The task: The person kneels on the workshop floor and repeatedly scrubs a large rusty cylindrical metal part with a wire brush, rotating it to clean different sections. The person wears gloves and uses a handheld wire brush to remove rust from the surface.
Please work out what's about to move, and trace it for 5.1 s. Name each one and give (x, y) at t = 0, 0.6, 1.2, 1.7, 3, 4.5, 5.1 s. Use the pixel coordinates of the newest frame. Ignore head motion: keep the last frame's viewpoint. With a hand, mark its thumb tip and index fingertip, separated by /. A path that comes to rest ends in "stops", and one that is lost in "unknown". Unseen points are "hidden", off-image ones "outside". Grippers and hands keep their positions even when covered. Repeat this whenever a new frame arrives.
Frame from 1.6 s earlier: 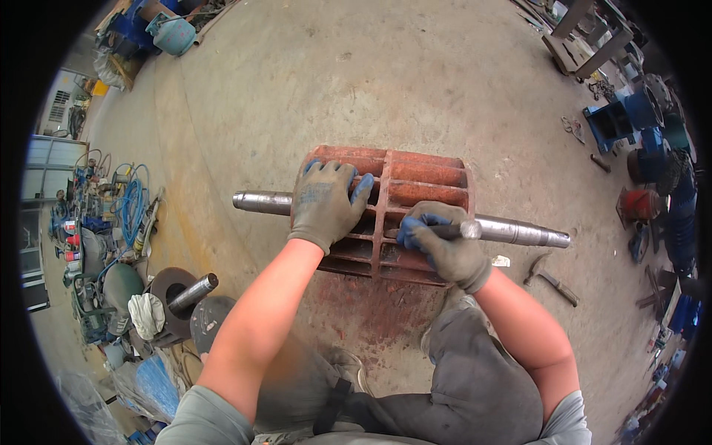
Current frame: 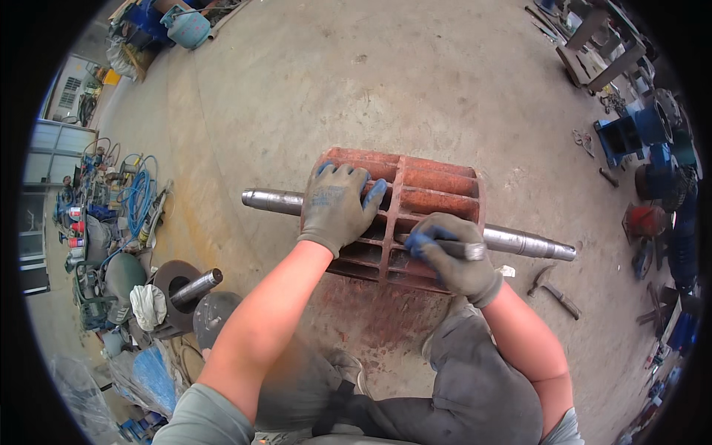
steel chisel: (445, 247) (451, 250) (454, 237) (467, 240) hidden (461, 215) (386, 233)
left hand: (376, 184)/(360, 186) (382, 185)/(365, 185) (394, 184)/(377, 184) (395, 181)/(378, 179) (420, 179)/(397, 170) (405, 196)/(390, 170) (359, 208)/(353, 181)
right hand: (418, 243)/(416, 245) (438, 249)/(439, 246) (448, 231)/(447, 241) (449, 229)/(448, 239) (484, 217)/(479, 226) (465, 194)/(458, 199) (377, 225)/(381, 224)

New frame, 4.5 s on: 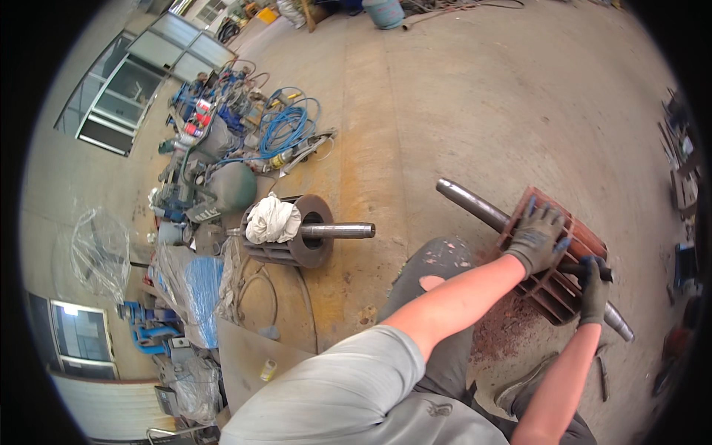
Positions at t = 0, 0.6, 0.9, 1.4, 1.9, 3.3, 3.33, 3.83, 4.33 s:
steel chisel: (585, 270) (565, 254) (567, 250) (585, 264) (611, 288) (596, 288) (589, 284) (592, 297) (589, 293)
left hand: (566, 240)/(561, 218) (525, 235)/(529, 214) (528, 234)/(533, 211) (539, 237)/(544, 211) (543, 240)/(552, 215) stops
right hand: (594, 256)/(586, 259) (566, 247)/(563, 248) (570, 246)/(564, 242) (586, 258)/(578, 252) (645, 300)/(628, 295) (626, 301)/(607, 296) (625, 298)/(606, 293) (617, 312)/(602, 307) (621, 307)/(607, 307)

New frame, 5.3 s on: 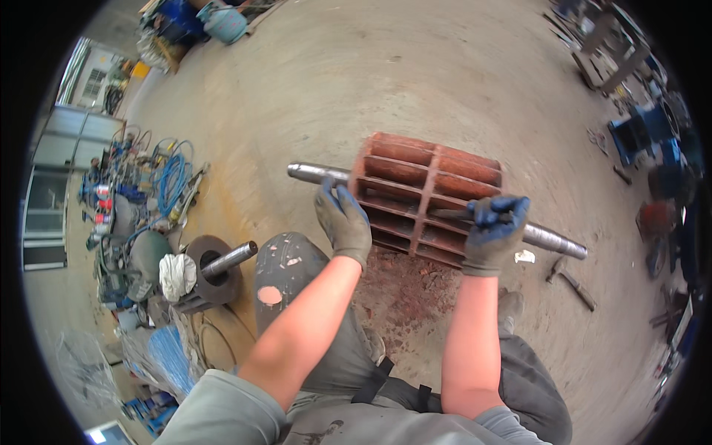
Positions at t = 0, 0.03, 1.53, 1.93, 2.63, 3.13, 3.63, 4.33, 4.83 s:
steel chisel: (472, 215) (472, 216) (389, 157) (388, 183) (374, 188) (311, 242) (358, 237) (375, 226) (369, 173)
left hand: (360, 184)/(351, 171) (350, 189)/(347, 183) (370, 199)/(370, 195) (371, 203)/(370, 199) (372, 205)/(372, 202) (362, 217)/(369, 205) (371, 210)/(377, 199) (372, 207)/(377, 195) (355, 209)/(357, 205)
right hand: (528, 204)/(496, 208) (529, 204)/(497, 208) (357, 110)/(381, 137) (366, 126)/(386, 150) (353, 162)/(367, 178) (274, 294)/(275, 279) (316, 274)/(331, 262) (332, 250)/(342, 244) (369, 154)/(373, 166)

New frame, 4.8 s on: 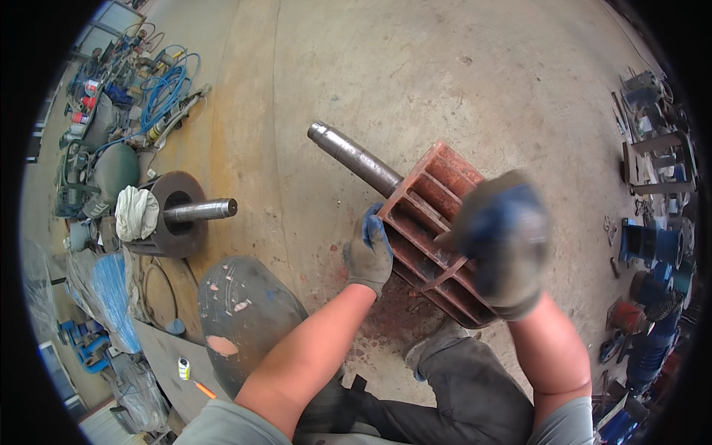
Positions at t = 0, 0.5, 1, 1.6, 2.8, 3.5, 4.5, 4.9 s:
steel chisel: (473, 236) (490, 215) (482, 211) (494, 226) (488, 239) (447, 201) (450, 224) (437, 215)
right hand: (494, 219)/(474, 221) (531, 166)/(496, 193) (482, 189)/(468, 205) (543, 179)/(511, 206) (494, 208)/(480, 220) (489, 145)/(452, 185) (533, 216)/(488, 234) (525, 222)/(481, 232)

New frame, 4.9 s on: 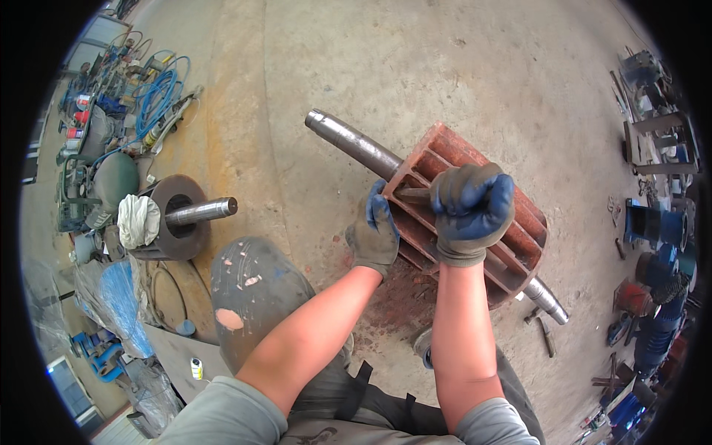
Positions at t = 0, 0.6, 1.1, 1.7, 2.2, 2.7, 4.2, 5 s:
steel chisel: (437, 197) (422, 220) (454, 200) (445, 194) (571, 251) (531, 288) (514, 271) (497, 275)
left hand: (381, 196)/(376, 184) (392, 192)/(386, 176) (403, 176)/(397, 165) (401, 181)/(393, 166) (396, 176)/(390, 164) (387, 175)/(381, 172) (385, 178)/(379, 175) (375, 176)/(371, 170)
right hand: (527, 200)/(483, 212) (475, 247)/(440, 237) (523, 237)/(480, 221) (506, 215)/(467, 206) (673, 221)/(635, 254) (583, 286)/(545, 293) (512, 262)/(507, 265) (438, 303)/(460, 300)

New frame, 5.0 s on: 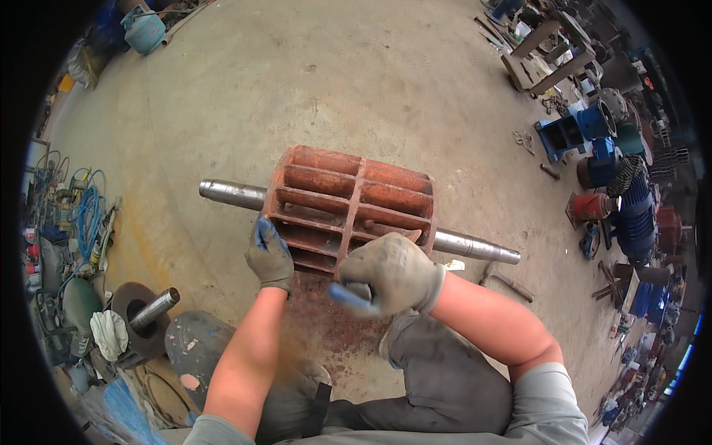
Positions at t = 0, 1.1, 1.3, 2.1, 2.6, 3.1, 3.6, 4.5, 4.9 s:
steel chisel: (384, 258) (353, 196) (366, 217) (394, 226) (398, 219) (416, 225) (432, 228) (392, 236) (416, 216)
left hand: (263, 220)/(263, 215) (269, 231)/(270, 226) (271, 237)/(271, 229) (270, 236)/(273, 226) (270, 236)/(271, 225) (267, 236)/(269, 227) (260, 242)/(266, 233) (261, 238)/(263, 231) (266, 235)/(268, 230)
right hand: (338, 306)/(359, 295) (326, 189)/(357, 217) (337, 197)/(364, 222) (383, 163)/(390, 200) (371, 180)/(384, 214) (441, 186)/(424, 222) (467, 203)/(439, 236) (415, 215)/(396, 246) (484, 145)/(451, 199)

